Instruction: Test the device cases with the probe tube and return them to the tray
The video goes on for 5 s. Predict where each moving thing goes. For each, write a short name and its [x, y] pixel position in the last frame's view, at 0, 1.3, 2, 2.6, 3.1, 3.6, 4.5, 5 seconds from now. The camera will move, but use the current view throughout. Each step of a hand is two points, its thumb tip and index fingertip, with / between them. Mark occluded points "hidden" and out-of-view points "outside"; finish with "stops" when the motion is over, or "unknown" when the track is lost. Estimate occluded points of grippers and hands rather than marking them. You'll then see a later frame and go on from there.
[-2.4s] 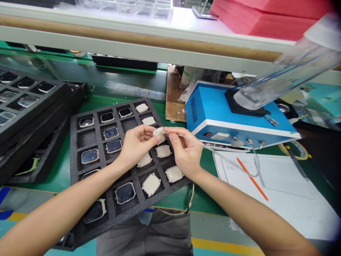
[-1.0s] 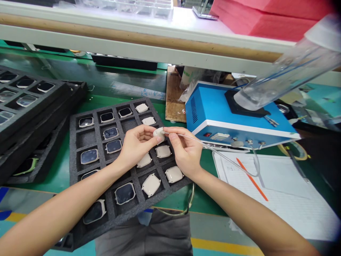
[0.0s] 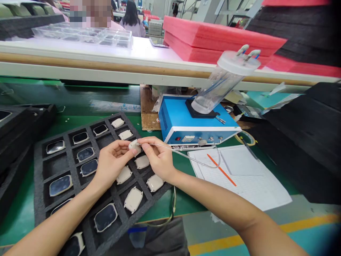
beige smartwatch case: [135, 146] [134, 147] [134, 147] [134, 147] [134, 147] [133, 148] [106, 144] [106, 144]
beige smartwatch case: [100, 129] [100, 129] [100, 129] [100, 129] [100, 129] [100, 129] [105, 128] [134, 150]
left hand: [141, 151]/[134, 146] [142, 151]/[134, 147] [140, 151]/[134, 147] [141, 152]/[133, 148] [141, 151]/[133, 147] [140, 153]/[135, 148] [109, 132]/[110, 130] [140, 154]/[136, 147]

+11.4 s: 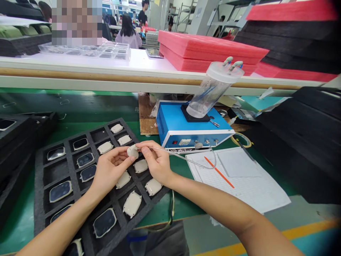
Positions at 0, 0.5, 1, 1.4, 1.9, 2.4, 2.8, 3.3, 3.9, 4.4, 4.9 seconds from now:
clear probe tube: [180, 156] [180, 156] [181, 156] [178, 159] [183, 159] [178, 158] [180, 169] [177, 181] [174, 172] [179, 186] [177, 179]
beige smartwatch case: [133, 151] [133, 151] [134, 151] [115, 138] [97, 139] stops
beige smartwatch case: [105, 223] [105, 223] [105, 223] [105, 223] [105, 223] [113, 206] [122, 183] [124, 180] [122, 183] [121, 183] [118, 187]
left hand: [138, 158]/[134, 151] [138, 158]/[134, 151] [138, 158]/[134, 150] [113, 143]/[114, 136] [106, 194]/[102, 172] [115, 218]/[116, 210] [120, 188]/[115, 174] [126, 189]/[119, 179] [121, 190]/[116, 181] [120, 190]/[116, 180] [114, 191]/[112, 184]
right hand: [143, 147]/[137, 149] [143, 147]/[137, 148] [143, 147]/[137, 148] [144, 151]/[138, 151] [145, 151]/[139, 152] [140, 161]/[135, 161] [141, 167]/[134, 167] [135, 181]/[127, 183] [143, 168]/[138, 168] [144, 169]/[137, 166] [137, 174]/[130, 175]

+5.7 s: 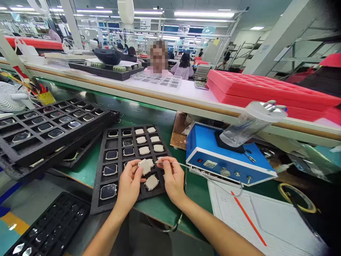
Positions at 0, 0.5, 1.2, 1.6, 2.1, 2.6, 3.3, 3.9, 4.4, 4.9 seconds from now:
clear probe tube: [197, 171] [197, 172] [196, 176] [195, 179] [191, 178] [191, 179] [191, 178] [196, 178] stops
beige smartwatch case: [145, 166] [147, 169] [151, 178] [153, 170] [153, 170] [153, 169] [153, 169] [153, 167] stops
left hand: [146, 167]/[143, 164] [147, 169]/[145, 165] [150, 181]/[152, 171] [153, 172]/[153, 166] [154, 172]/[154, 166] [154, 172]/[154, 166] [154, 172]/[154, 165] [154, 169]/[152, 163] stops

